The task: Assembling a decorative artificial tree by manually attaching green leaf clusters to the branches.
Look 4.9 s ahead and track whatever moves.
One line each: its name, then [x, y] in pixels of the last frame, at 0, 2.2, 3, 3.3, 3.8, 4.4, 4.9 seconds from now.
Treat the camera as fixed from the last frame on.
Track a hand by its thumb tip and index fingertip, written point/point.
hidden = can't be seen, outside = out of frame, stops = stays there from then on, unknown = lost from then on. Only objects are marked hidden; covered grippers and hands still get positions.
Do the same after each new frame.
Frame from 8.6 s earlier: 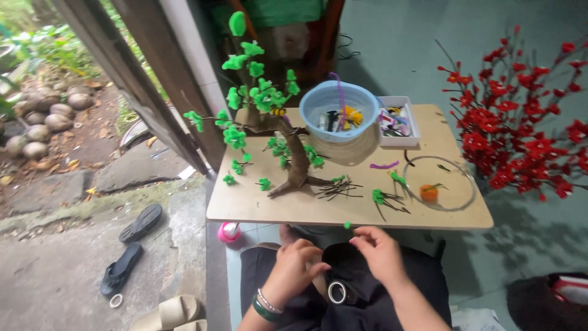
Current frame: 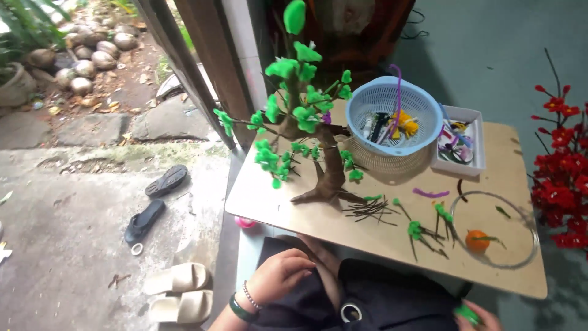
artificial tree with brown trunk and green leaves: [325, 143] [269, 198] [332, 210] [368, 182] [327, 177] [369, 193] [405, 204]
left hand: [307, 275]/[314, 269] [297, 277]/[311, 245] [319, 305]/[336, 275] [334, 269]/[320, 224] [303, 223]/[294, 206] [335, 261]/[335, 239] [343, 261]/[339, 227]

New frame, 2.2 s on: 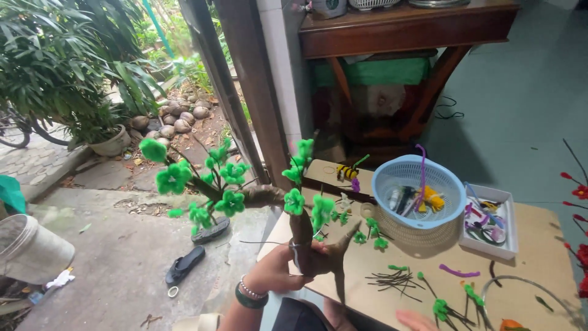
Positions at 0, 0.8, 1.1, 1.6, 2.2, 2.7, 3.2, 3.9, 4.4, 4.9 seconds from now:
artificial tree with brown trunk and green leaves: [289, 202] [345, 224] [385, 205] [349, 195] [385, 215] [415, 230] [402, 231] [412, 238] [396, 227] [388, 225]
left hand: [306, 281]/[323, 254] [319, 308]/[340, 284] [342, 282]/[335, 236] [323, 236]/[317, 218] [346, 276]/[350, 256] [351, 275]/[353, 244] [353, 278]/[357, 244] [347, 273]/[357, 251] [350, 278]/[350, 246] [351, 284]/[351, 254]
right hand: [405, 326]/[395, 310] [342, 293]/[351, 269] [340, 273]/[362, 252] [346, 285]/[362, 254] [359, 281]/[361, 266] [366, 280]/[363, 272] [357, 283]/[356, 270] [361, 281]/[365, 270] [359, 283]/[378, 260] [371, 281]/[365, 275]

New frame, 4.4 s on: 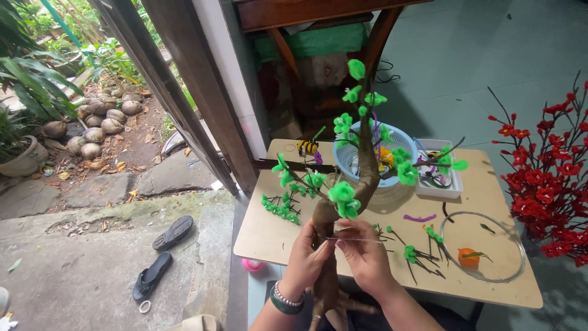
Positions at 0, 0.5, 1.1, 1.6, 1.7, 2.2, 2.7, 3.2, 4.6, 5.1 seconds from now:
artificial tree with brown trunk and green leaves: [366, 187] [360, 186] [354, 185] [339, 183] [331, 181] [339, 186] [306, 185] [312, 183] [279, 190] [290, 205]
left hand: [331, 244]/[326, 215] [334, 249]/[328, 222] [332, 252]/[334, 228] [319, 242]/[317, 215] [315, 241]/[311, 215] [320, 247]/[316, 217] [302, 239]/[293, 214] [298, 235]/[293, 211] [301, 245]/[289, 238] [299, 249]/[294, 232]
right hand: [340, 246]/[353, 221] [350, 242]/[344, 238] [347, 250]/[337, 241] [339, 244]/[347, 220] [341, 247]/[373, 212] [339, 244]/[368, 209] [340, 255]/[362, 222] [337, 263]/[341, 243] [332, 245]/[330, 235] [330, 251]/[330, 244]

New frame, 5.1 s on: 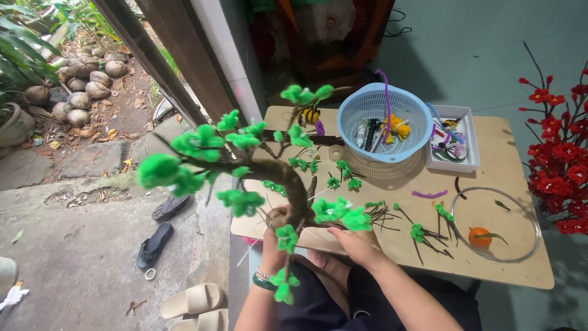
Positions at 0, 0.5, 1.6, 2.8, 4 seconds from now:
artificial tree with brown trunk and green leaves: [289, 182] [289, 184] [300, 173] [303, 160] [309, 195]
left hand: [300, 228]/[294, 210] [311, 227]/[302, 210] [311, 222]/[303, 202] [278, 200]/[278, 196] [295, 214]/[297, 210]
right hand: [332, 230]/[333, 222] [328, 240]/[338, 230] [341, 222]/[340, 219] [394, 231]/[408, 214] [334, 218]/[329, 209]

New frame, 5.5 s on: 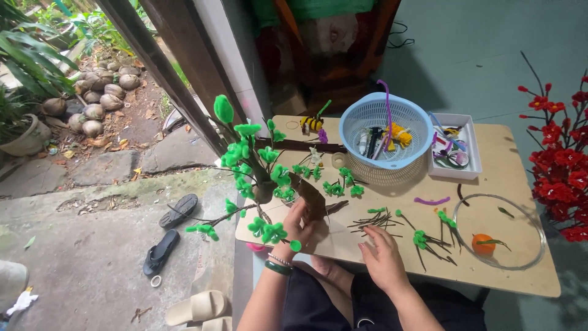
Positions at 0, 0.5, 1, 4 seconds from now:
left hand: [315, 225]/[309, 196] [319, 223]/[319, 199] [303, 239]/[297, 222] [329, 308]/[349, 292]
right hand: [361, 247]/[365, 230] [352, 254]/[358, 232] [354, 329]/[346, 292] [434, 272]/[441, 245]

